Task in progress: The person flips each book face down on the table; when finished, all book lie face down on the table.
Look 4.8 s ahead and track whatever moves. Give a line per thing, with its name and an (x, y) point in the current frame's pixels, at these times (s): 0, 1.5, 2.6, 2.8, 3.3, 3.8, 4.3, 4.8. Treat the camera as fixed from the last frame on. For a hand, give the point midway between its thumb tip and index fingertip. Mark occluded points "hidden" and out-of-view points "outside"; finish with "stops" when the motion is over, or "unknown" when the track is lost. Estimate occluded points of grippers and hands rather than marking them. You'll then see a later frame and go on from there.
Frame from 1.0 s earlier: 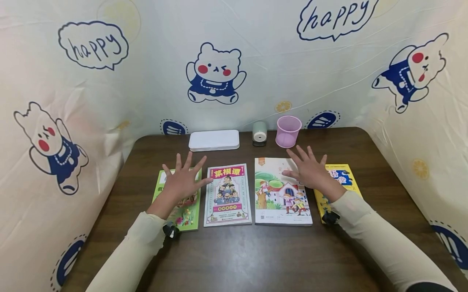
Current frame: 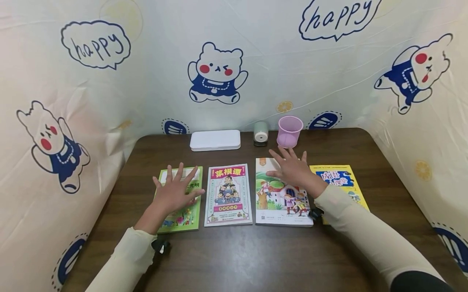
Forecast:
left hand: (192, 179) (162, 208) (155, 217) (155, 217) (155, 215) (152, 213) (147, 207) (146, 202)
right hand: (262, 161) (222, 167) (192, 174) unknown

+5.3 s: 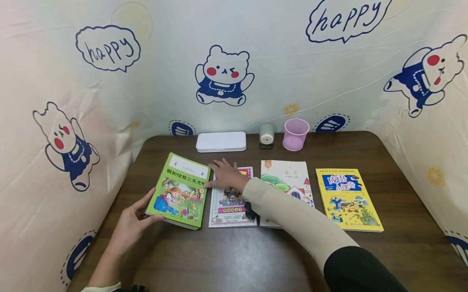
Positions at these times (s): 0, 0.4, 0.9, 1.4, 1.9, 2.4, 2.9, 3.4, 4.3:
green book: (180, 191) (181, 188) (183, 187) (186, 187) (182, 185) (178, 181) (182, 185) (184, 189) (180, 193)
left hand: (152, 201) (157, 200) (162, 200) (166, 200) (166, 199) (165, 205) (180, 207) (188, 207) (191, 211)
right hand: (199, 174) (193, 171) (184, 162) (180, 151) (177, 148) (176, 153) (186, 156) (192, 161) (196, 171)

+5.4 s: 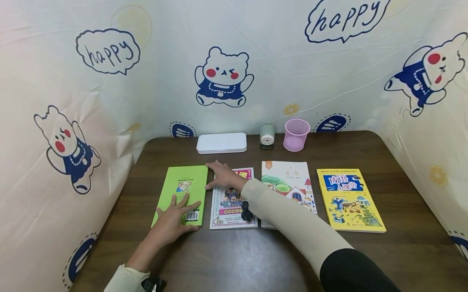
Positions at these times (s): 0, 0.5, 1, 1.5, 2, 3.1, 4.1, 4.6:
right hand: (198, 175) (198, 176) (199, 175) (205, 175) (217, 175) (240, 172) stops

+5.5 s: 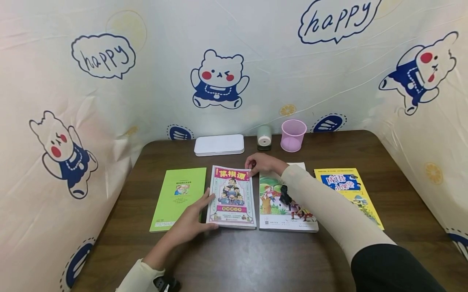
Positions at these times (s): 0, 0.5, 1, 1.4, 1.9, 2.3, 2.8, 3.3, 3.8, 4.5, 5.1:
pale book with pink title banner: (231, 196) (231, 193) (229, 189) (229, 188) (228, 186) (219, 184) (213, 184) (218, 186) (222, 188) (226, 192) (231, 195)
left hand: (210, 209) (209, 203) (208, 200) (209, 199) (210, 199) (207, 196) (211, 200) (222, 201) (226, 199) (237, 206) (234, 216)
right hand: (241, 173) (239, 172) (232, 169) (222, 164) (212, 154) (206, 148) (209, 152) (217, 155) (225, 158) (235, 166) (239, 172)

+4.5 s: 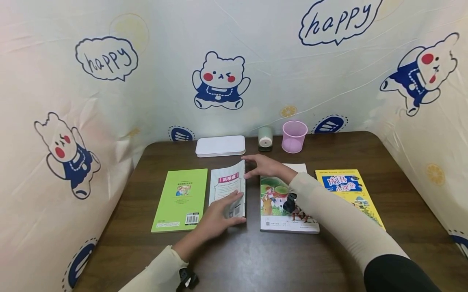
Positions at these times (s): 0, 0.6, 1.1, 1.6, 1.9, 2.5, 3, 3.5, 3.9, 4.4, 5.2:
left hand: (238, 206) (235, 216) stops
right hand: (236, 167) (240, 173) (241, 175) (241, 175) (241, 175) (241, 175) (242, 175) (252, 171) (264, 170) (284, 169) (294, 169)

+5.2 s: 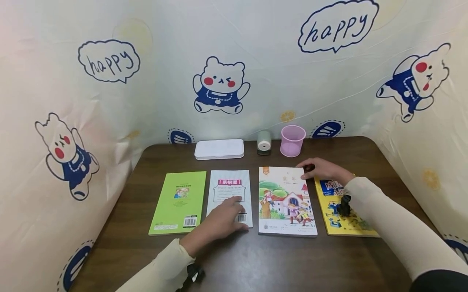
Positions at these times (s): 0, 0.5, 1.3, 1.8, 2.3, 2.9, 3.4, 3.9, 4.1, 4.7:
left hand: (240, 221) (260, 218) (260, 219) (260, 218) (261, 216) (262, 213) (262, 207) (262, 204) (262, 203) unknown
right hand: (293, 172) (292, 172) (292, 172) (292, 172) (292, 171) (292, 172) (293, 171) (292, 171) (291, 170) (280, 168)

